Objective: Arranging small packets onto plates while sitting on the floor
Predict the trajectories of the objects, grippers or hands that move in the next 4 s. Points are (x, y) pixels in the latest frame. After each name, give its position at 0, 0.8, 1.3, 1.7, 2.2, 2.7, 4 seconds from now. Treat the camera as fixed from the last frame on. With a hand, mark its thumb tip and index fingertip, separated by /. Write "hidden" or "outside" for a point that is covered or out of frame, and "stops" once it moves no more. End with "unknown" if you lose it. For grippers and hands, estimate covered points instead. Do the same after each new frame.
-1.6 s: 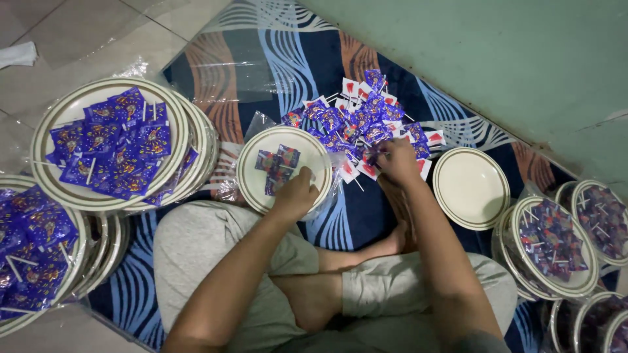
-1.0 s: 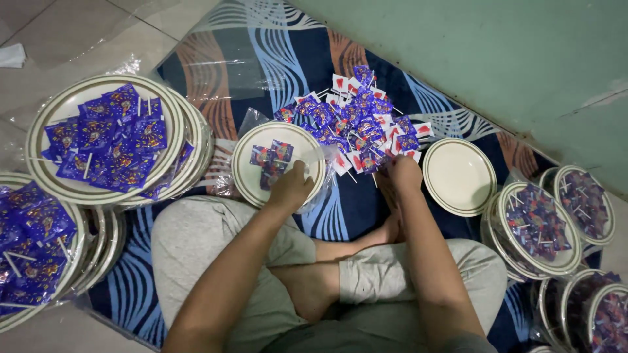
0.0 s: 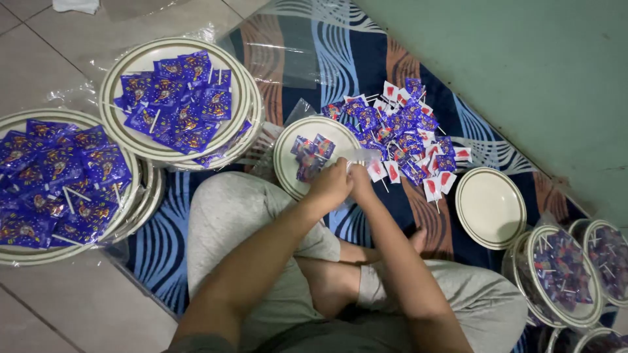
purple lollipop packet: hidden (408, 164) (407, 167) (343, 185) hidden hidden hidden
right hand: (340, 174)/(344, 178) (411, 164)/(410, 162) (416, 176)/(416, 174) (357, 196)/(354, 190) (365, 172)/(360, 168) (335, 111)/(328, 107) (429, 189)/(431, 186)

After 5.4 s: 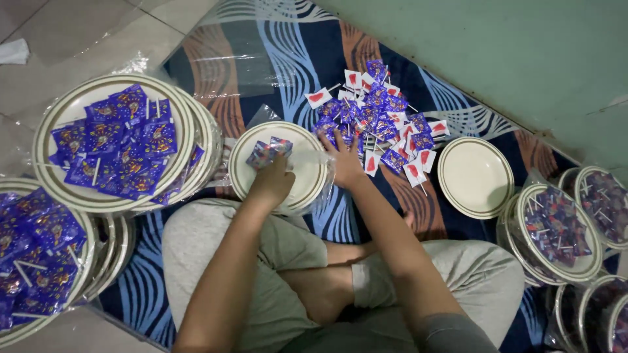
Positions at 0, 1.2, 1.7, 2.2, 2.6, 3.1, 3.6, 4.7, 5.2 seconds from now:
purple lollipop packet: hidden (392, 152) (367, 158) (292, 161) hidden hidden hidden hidden hidden
purple lollipop packet: hidden hidden hidden hidden hidden (403, 173) (402, 172) (292, 163) hidden
left hand: (291, 172)/(286, 165) (309, 172)/(305, 164) stops
right hand: (315, 169)/(310, 148) (398, 146)/(397, 148) (381, 166)/(379, 160) (310, 163)/(310, 163) (308, 163)/(310, 163) (414, 156)/(416, 159) (411, 164)/(415, 168) (305, 176)/(301, 173) (363, 152)/(363, 147)

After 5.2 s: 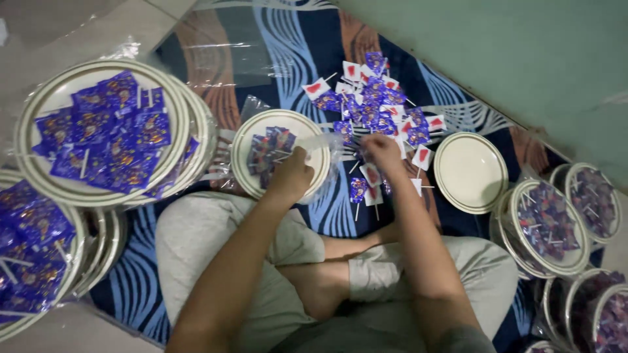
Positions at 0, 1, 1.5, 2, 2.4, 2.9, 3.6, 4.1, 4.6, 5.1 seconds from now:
purple lollipop packet: hidden hidden hidden hidden hidden (406, 146) (341, 167) (287, 163) hidden hidden
right hand: (359, 145)/(359, 140) (363, 179)/(362, 155) (373, 121)/(388, 93) (349, 175)/(363, 146) (394, 148)/(401, 120) (407, 146)/(404, 135) (365, 172)/(362, 167) (311, 181)/(309, 176) (380, 133)/(378, 123) (382, 131)/(388, 112)

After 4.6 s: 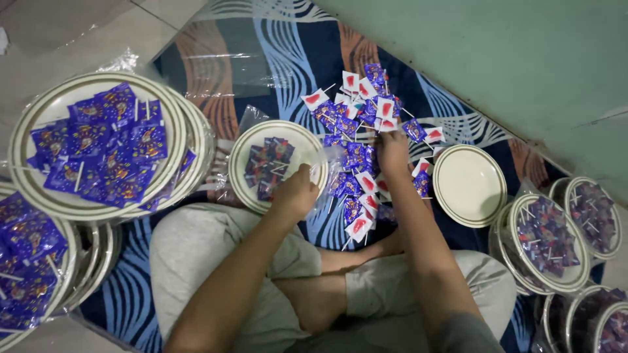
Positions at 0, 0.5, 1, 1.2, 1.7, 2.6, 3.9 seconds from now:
purple lollipop packet: hidden hidden (391, 124) (386, 109) (384, 128) (294, 156) hidden
purple lollipop packet: (414, 130) (414, 130) (414, 130) (414, 130) (414, 130) (414, 130) (429, 134)
left hand: (311, 184)/(307, 173) (313, 187)/(310, 178) (262, 156)/(259, 143) (244, 142)/(242, 137) (254, 145)/(241, 140) stops
right hand: (380, 142)/(379, 132) (382, 141)/(388, 122) (397, 136)/(402, 116) (386, 124)/(396, 119) (379, 135)/(388, 122) (312, 164)/(315, 159) (410, 116)/(421, 97)

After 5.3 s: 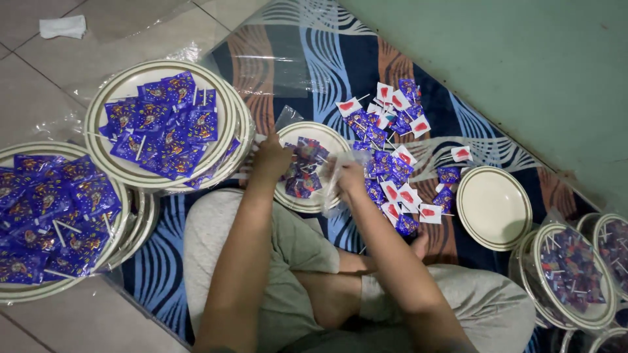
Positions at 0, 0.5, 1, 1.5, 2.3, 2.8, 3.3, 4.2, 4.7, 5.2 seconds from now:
purple lollipop packet: hidden hidden hidden hidden hidden (409, 172) (404, 159) hidden hidden hidden
right hand: (325, 165)/(325, 162) (396, 150)/(389, 152) (384, 120)/(393, 102) (395, 161)/(413, 142) (377, 148)/(381, 146) (419, 177)/(421, 171) (416, 185)/(418, 182) (377, 161)/(373, 162) (409, 112)/(414, 116) (409, 122)/(414, 120)

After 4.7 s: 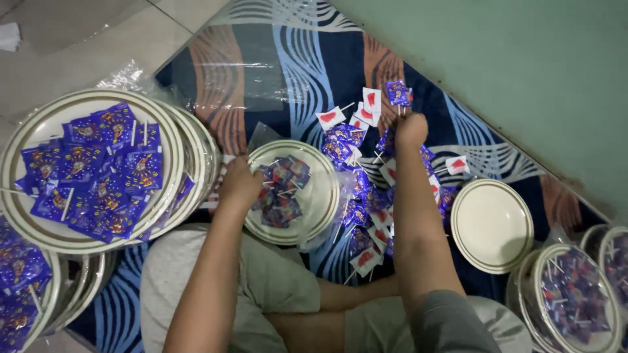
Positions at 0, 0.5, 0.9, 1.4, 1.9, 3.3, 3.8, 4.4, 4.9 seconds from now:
purple lollipop packet: (398, 94) (398, 94) (402, 98) (363, 199) (296, 204) hidden hidden hidden hidden
purple lollipop packet: hidden hidden hidden hidden hidden (327, 231) (298, 221) stops
purple lollipop packet: hidden hidden hidden hidden hidden hidden hidden (367, 252) (311, 209)
left hand: (257, 171)/(247, 162) (259, 170)/(247, 161) (260, 168)/(248, 159) (270, 170)/(262, 162) (268, 181)/(263, 170) (269, 181)/(257, 168) stops
right hand: (402, 117)/(408, 121) (403, 127)/(408, 125) (405, 121)/(412, 125) (405, 211)/(398, 203) (314, 206)/(311, 203) (328, 228)/(326, 217) (363, 223)/(362, 219) (384, 252)/(377, 241) (328, 221)/(326, 207)

